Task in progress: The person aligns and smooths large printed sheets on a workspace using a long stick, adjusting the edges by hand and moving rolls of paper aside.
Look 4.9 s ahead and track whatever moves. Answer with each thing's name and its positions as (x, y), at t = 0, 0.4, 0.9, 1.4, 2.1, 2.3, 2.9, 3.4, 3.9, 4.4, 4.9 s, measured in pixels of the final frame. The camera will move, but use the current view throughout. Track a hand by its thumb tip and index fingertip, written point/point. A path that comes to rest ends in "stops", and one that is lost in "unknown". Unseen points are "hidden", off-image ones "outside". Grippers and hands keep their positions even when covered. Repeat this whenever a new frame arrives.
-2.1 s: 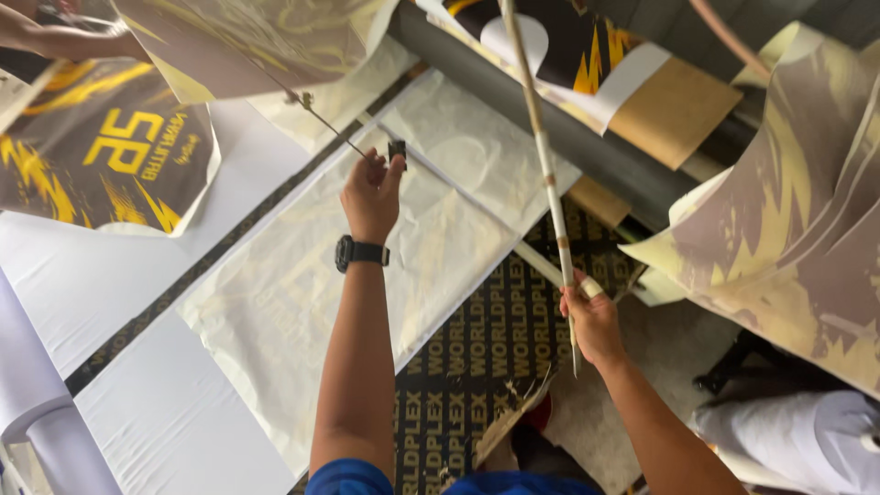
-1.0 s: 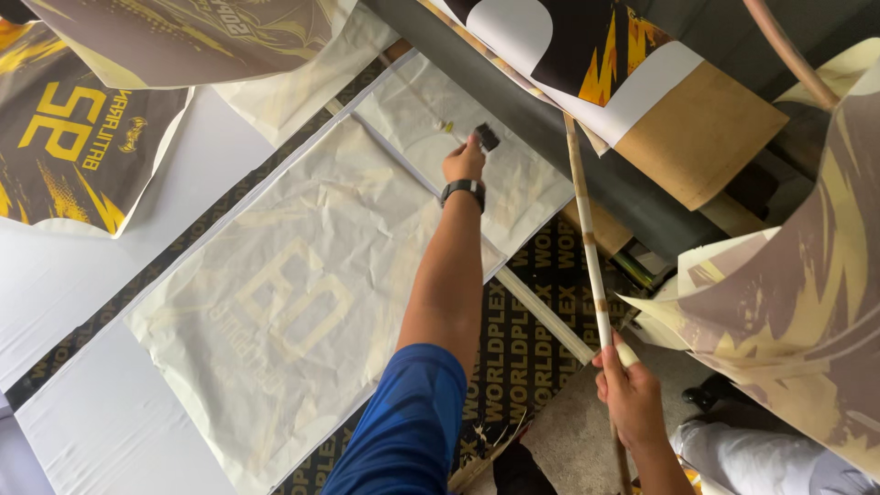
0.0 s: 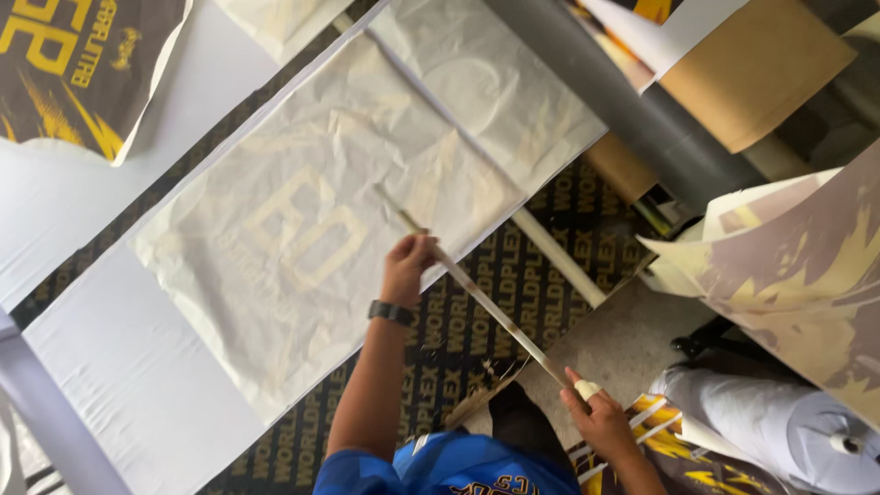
long taped white stick: (484, 300) (481, 264) (378, 282) (334, 349) (404, 443) (396, 443) (391, 434) (393, 443) (396, 441) (385, 445) (385, 468)
thin roll of white fabric: (66, 433) (66, 433) (66, 433) (66, 433) (66, 433) outside outside outside outside outside outside
left hand: (429, 239)/(437, 233) (375, 348)/(371, 339) (337, 424)/(350, 436) (294, 458)/(307, 456) outside outside outside outside outside outside outside
right hand: (566, 393)/(570, 367) (549, 368)/(551, 349) (461, 357)/(458, 335) (430, 415)/(431, 392) (449, 426)/(442, 404) (420, 428)/(410, 405) (409, 422)/(399, 393) (408, 424)/(403, 392) (409, 420)/(407, 388) (412, 427)/(404, 396) (434, 444)/(426, 428)

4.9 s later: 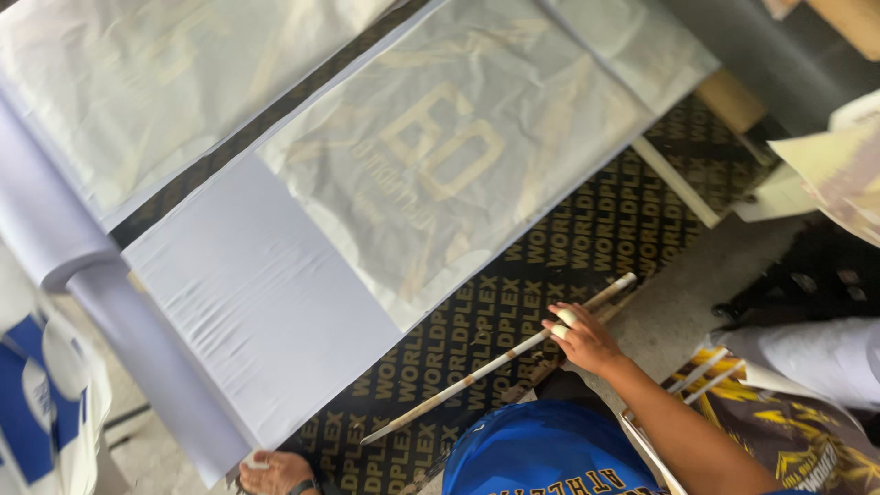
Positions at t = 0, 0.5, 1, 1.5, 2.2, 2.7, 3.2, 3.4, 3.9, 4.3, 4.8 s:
long taped white stick: (500, 360) (499, 360) (510, 352) (541, 266) (504, 121) (529, 64) (581, 128) (617, 176) (649, 252) (649, 306) (598, 342)
thin roll of white fabric: (162, 374) (155, 379) (137, 379) stops
left hand: (249, 444)/(232, 455) (255, 444)/(239, 459) (357, 401)/(337, 390) (429, 391)/(410, 374) (454, 351)/(441, 333) (452, 348)/(439, 332) (450, 348)/(436, 331) (445, 347)/(431, 330) stops
right hand: (553, 335)/(544, 320) (559, 328)/(541, 323) (559, 323)/(543, 320) (567, 280)/(564, 268) (544, 183)/(544, 169) (560, 131)/(560, 116) (607, 203)/(608, 184) (639, 255)/(642, 236) (660, 335)/(666, 317) (648, 386)/(659, 366) (640, 430)/(642, 414)

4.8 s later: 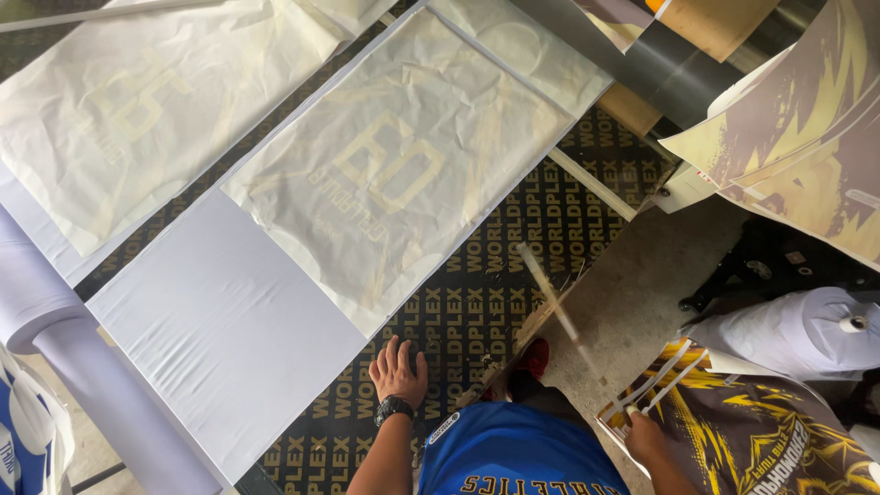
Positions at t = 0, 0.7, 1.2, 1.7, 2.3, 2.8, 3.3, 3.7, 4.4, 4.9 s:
long taped white stick: (575, 337) (416, 384) (291, 446) (288, 414) (328, 365) (397, 313) (392, 316) (357, 362) (350, 401) (379, 409)
left hand: (420, 357)/(406, 342) (405, 381)/(430, 373) (333, 414)/(335, 383) (304, 391)/(327, 367) (339, 339)/(356, 328) (411, 299)/(415, 283) (400, 304)/(407, 289) (373, 359)/(386, 344) (365, 375)/(377, 361) (409, 378)/(403, 375)
right hand: (622, 420)/(624, 405) (523, 342)/(508, 325) outside outside (563, 460)/(564, 460) outside (586, 476)/(585, 464) (579, 466)/(582, 464) (563, 473)/(565, 463) (586, 466)/(586, 464)

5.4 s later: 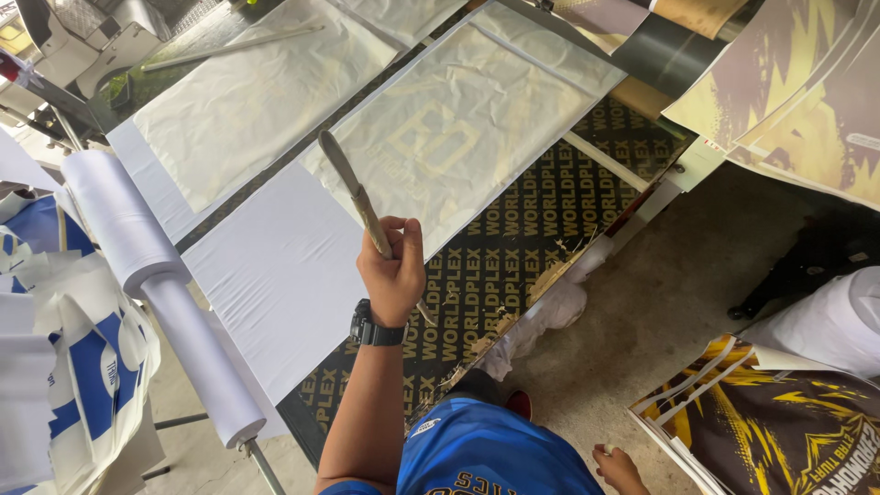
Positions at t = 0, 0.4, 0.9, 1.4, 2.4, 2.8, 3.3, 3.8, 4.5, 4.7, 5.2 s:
long taped white stick: (384, 247) (385, 244) (383, 238) (374, 245) (388, 240) (385, 245) (377, 250) (370, 256) stops
left hand: (412, 222)/(406, 225) (415, 222)/(407, 224) (414, 220)/(406, 223) (402, 224)/(395, 227) (419, 221)/(409, 224) (416, 224)/(407, 224) (409, 229)/(399, 231) (401, 234)/(390, 233) stops

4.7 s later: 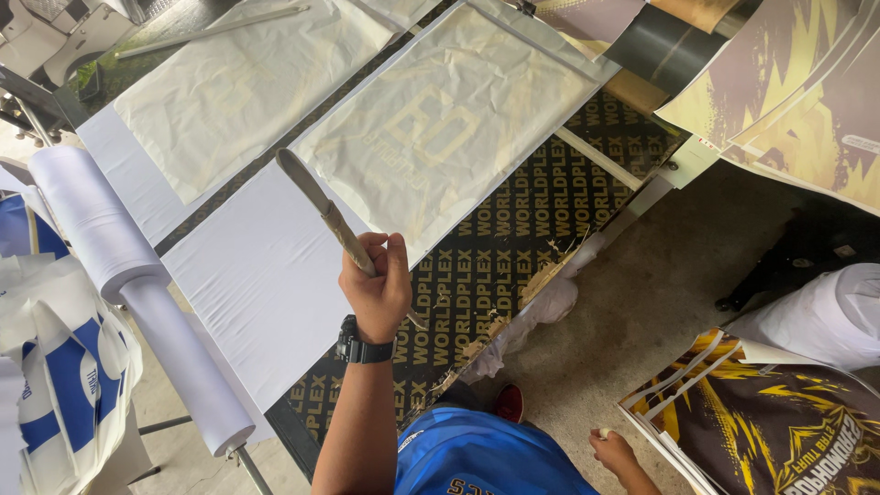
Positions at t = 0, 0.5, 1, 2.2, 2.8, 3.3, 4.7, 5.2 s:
long taped white stick: (362, 258) (365, 258) (368, 256) (420, 268) (552, 191) (567, 118) (518, 52) (588, 115)
left hand: (396, 236)/(385, 238) (397, 237)/(388, 238) (401, 236)/(391, 239) (402, 249)/(431, 249) (461, 322)/(462, 298) (462, 301)/(466, 284) stops
right hand: (585, 432)/(588, 431) (585, 434)/(588, 432) (585, 433)/(587, 431) (544, 367)/(533, 356) (571, 266)/(572, 257) (578, 222)/(589, 210) (537, 115)/(546, 103) (595, 199)/(606, 187)

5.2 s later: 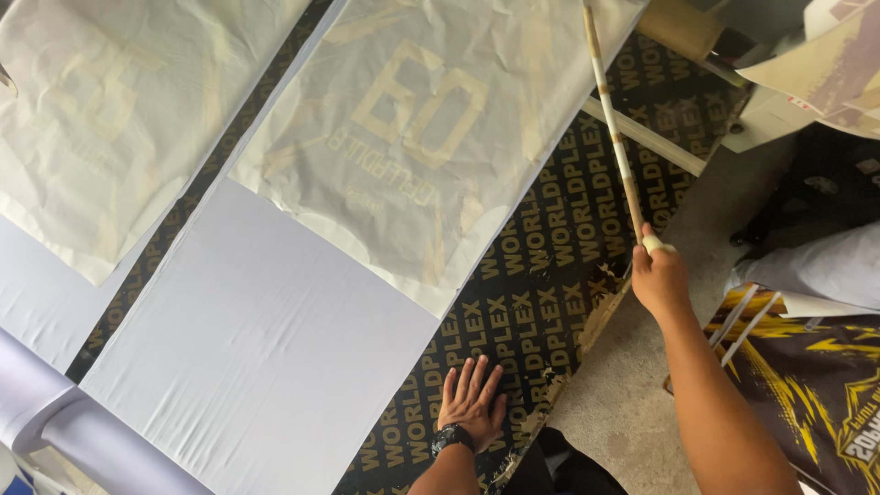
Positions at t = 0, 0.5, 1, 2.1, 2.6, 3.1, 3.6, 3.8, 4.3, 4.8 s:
long taped white stick: (613, 131) (651, 157) (587, 117) (494, 39) (522, 55) (490, 52) (492, 33) (494, 36) (517, 45) (560, 75)
right hand: (638, 248)/(645, 225) (662, 279)/(671, 256) (612, 232)/(617, 210) (523, 105)/(526, 86) (563, 150)/(566, 129) (538, 142)/(540, 119) (529, 103)/(530, 83) (527, 103)/(528, 83) (553, 127)/(557, 108) (597, 170)/(600, 151)

